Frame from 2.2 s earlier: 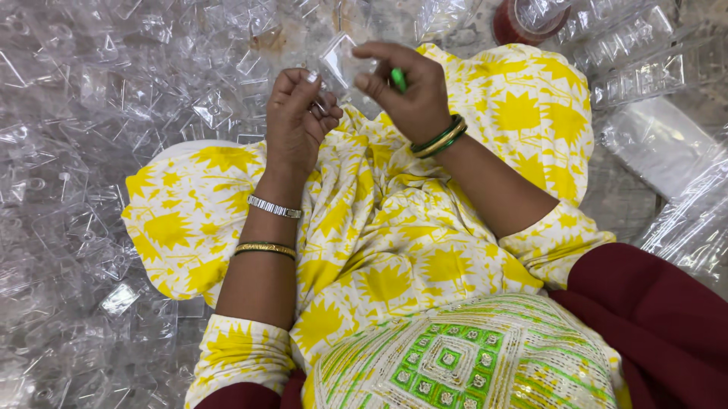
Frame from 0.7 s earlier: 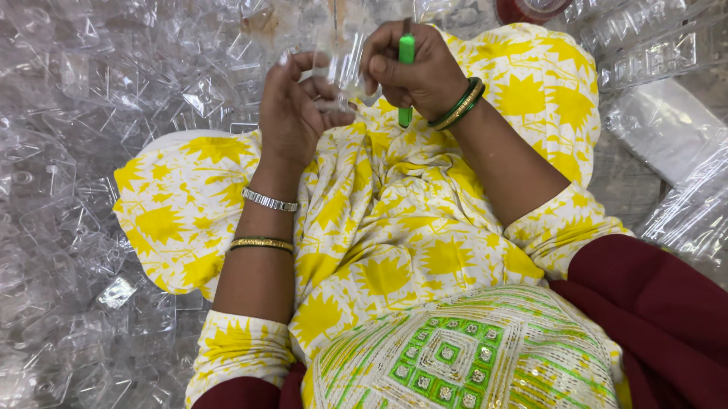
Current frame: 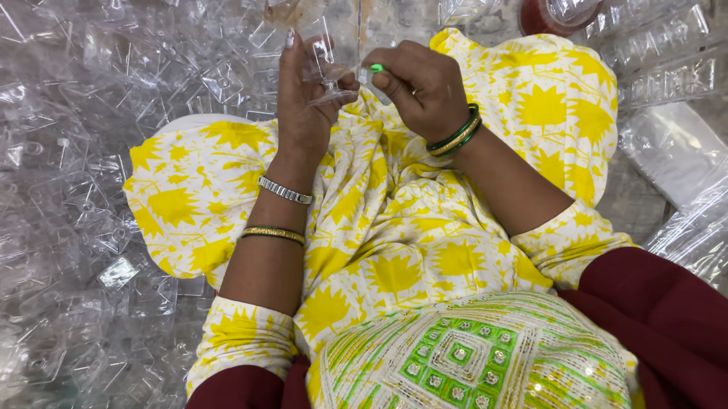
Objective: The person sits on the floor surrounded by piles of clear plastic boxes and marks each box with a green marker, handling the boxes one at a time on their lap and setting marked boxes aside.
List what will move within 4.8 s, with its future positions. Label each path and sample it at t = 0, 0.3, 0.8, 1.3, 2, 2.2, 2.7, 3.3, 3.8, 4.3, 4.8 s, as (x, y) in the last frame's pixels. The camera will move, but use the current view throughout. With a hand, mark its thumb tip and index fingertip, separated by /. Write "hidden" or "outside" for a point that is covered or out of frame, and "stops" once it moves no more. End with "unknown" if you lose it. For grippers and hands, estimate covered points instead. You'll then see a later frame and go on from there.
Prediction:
green-handled marker-like tool: (377, 68) (368, 72) (364, 73) (363, 73) (359, 74) (357, 75) (356, 75) (386, 76) (386, 37) (410, 11) (395, 82)
clear plastic box: (332, 70) (325, 71) (326, 67) (329, 70) (324, 69) (324, 69) (315, 68) (323, 70) (327, 68) (332, 71) (328, 63)
left hand: (287, 41)/(329, 44) (281, 40)/(327, 45) (280, 43)/(331, 51) (285, 46)/(335, 54) (283, 44)/(338, 55) (284, 45)/(337, 57) (267, 44)/(325, 49) (279, 44)/(329, 53) (288, 42)/(341, 57) (291, 44)/(331, 48) (316, 56)/(310, 28)
right hand: (374, 78)/(373, 64) (367, 80)/(363, 60) (362, 79)/(363, 63) (364, 78)/(363, 65) (362, 84)/(363, 61) (367, 85)/(362, 65) (357, 85)/(351, 56) (370, 84)/(354, 58) (393, 49)/(384, 18) (405, 25)/outside (357, 98)/(357, 74)

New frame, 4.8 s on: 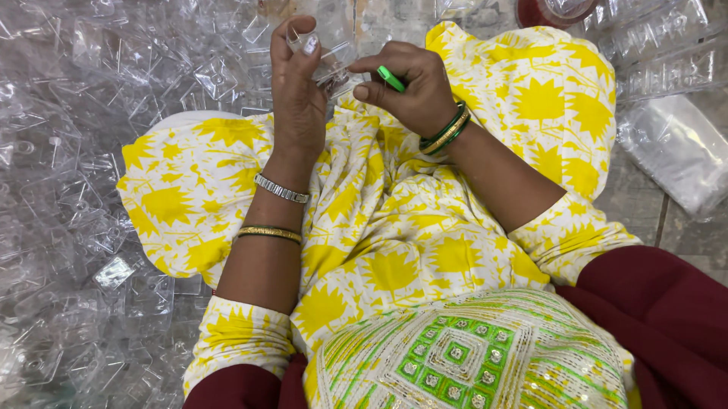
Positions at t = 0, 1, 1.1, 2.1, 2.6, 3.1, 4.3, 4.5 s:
green-handled marker-like tool: (391, 78) (374, 89) (373, 86) (364, 100) (362, 104) (363, 96) (401, 70) (394, 102)
clear plastic box: (324, 59) (336, 70) (335, 68) (332, 68) (328, 70) (329, 68) (346, 59) (341, 75)
left hand: (311, 52)/(305, 24) (324, 78)/(316, 24) (323, 78)/(315, 25) (323, 71)/(320, 29) (317, 68)/(317, 33) (317, 64)/(316, 33) (330, 56)/(316, 18) (318, 49)/(336, 36)
right hand: (354, 95)/(353, 70) (341, 127)/(381, 97) (338, 125)/(382, 96) (332, 123)/(378, 112) (330, 123)/(378, 121) (332, 121)/(376, 112) (364, 64)/(361, 74) (364, 66)/(361, 103)

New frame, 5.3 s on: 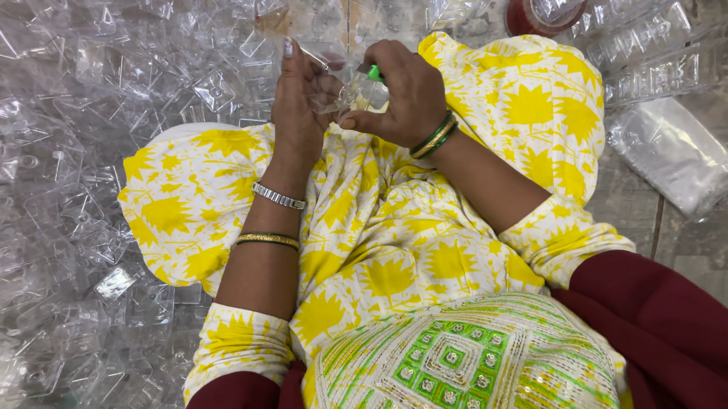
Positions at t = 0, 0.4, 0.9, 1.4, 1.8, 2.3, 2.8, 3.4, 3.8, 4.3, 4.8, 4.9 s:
green-handled marker-like tool: (375, 74) (372, 74) (370, 78) (361, 88) (361, 85) (400, 63) (399, 77) (370, 75) (364, 79) (362, 81) (332, 122) (336, 119)
clear plastic box: (328, 80) (334, 81) (333, 83) (320, 87) (323, 87) (339, 67) (337, 68) (335, 101) (323, 102) (306, 84) stops
left hand: (282, 44)/(330, 61) (297, 50)/(325, 69) (297, 51)/(327, 71) (285, 52)/(313, 75) (285, 52)/(315, 71) (360, 89)/(312, 47) (352, 82)/(318, 35) (296, 55)/(330, 82) (298, 61)/(318, 82) (265, 59)/(303, 79) (253, 67)/(282, 70) (259, 66)/(283, 68)
right hand: (338, 124)/(371, 61) (340, 123)/(367, 64) (334, 121)/(367, 68) (326, 117)/(359, 77) (325, 118)/(362, 71) (366, 55)/(365, 41) (365, 67)/(360, 68) (371, 55)/(370, 77) (361, 69)/(376, 81) (359, 65)/(361, 84) (333, 102)/(329, 121) (363, 59)/(355, 95)

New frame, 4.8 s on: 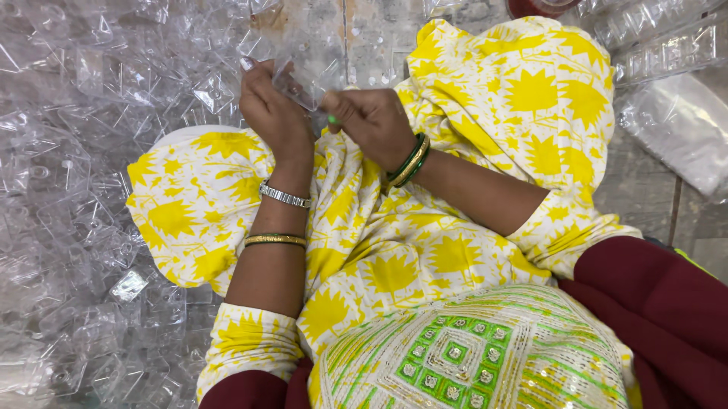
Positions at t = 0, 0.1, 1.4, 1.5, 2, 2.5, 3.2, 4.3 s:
green-handled marker-like tool: (332, 118) (336, 114) (378, 70) (390, 62) (358, 74) (365, 75) (375, 76) (382, 69)
clear plastic box: (300, 83) (301, 82) (320, 73) (330, 76) (304, 87) (298, 88) (300, 81) (344, 71)
left hand: (251, 67)/(281, 68) (256, 66)/(281, 66) (271, 45)/(297, 56) (283, 52)/(313, 61) (271, 58)/(289, 67) (262, 64)/(276, 66) (274, 59)/(283, 63) (319, 83)/(326, 69)
right hand: (332, 98)/(330, 117) (360, 53)/(354, 89) (350, 70)/(358, 75) (352, 63)/(356, 64) (357, 58)/(361, 79) (330, 124)/(340, 133) (337, 84)/(357, 74) (369, 63)/(369, 50)

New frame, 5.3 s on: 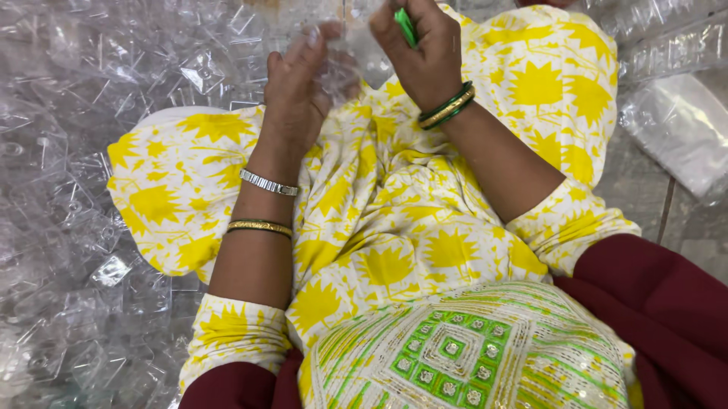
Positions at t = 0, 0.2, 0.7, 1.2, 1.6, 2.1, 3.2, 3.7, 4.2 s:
green-handled marker-like tool: (406, 28) (351, 58) (353, 82) (349, 97) (348, 84) (353, 67) outside (452, 6) (453, 21)
clear plastic box: (347, 59) (311, 58) (307, 57) (302, 58) (301, 55) (307, 51) hidden hidden hidden
left hand: (310, 33)/(333, 29) (293, 28)/(291, 19) (315, 38)/(295, 19) (312, 39)/(286, 21) (305, 37)/(286, 23) (274, 35)/(271, 19) (285, 28)/(295, 15) (307, 36)/(308, 31) (351, 49)/(341, 55)
right hand: (375, 19)/(382, 29) (353, 55)/(377, 67) (318, 110)/(356, 80) (314, 105)/(353, 100) (313, 105)/(356, 89) (318, 88)/(354, 73) outside unknown

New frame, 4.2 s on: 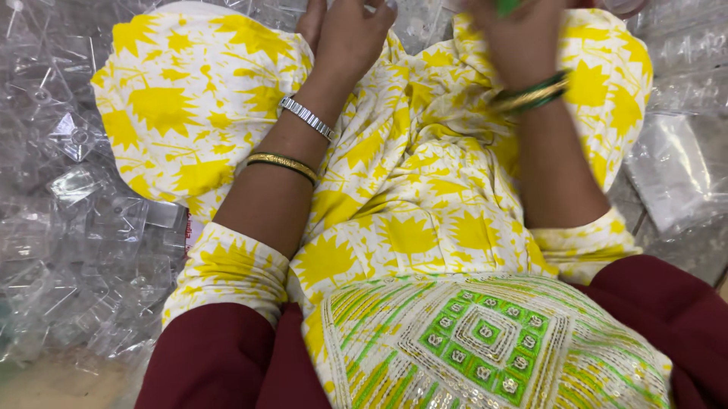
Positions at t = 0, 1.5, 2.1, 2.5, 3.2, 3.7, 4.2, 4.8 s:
green-handled marker-like tool: (507, 6) outside outside outside outside outside (403, 3) (378, 3)
clear plastic box: hidden hidden outside outside outside (352, 4) (350, 20) outside
left hand: (390, 8)/(376, 11) (388, 61)/(379, 46) (408, 81)/(393, 70) (407, 78)/(387, 61) outside outside outside outside
right hand: (477, 3)/outside outside outside outside outside outside outside/(411, 19) (387, 1)/(373, 34)

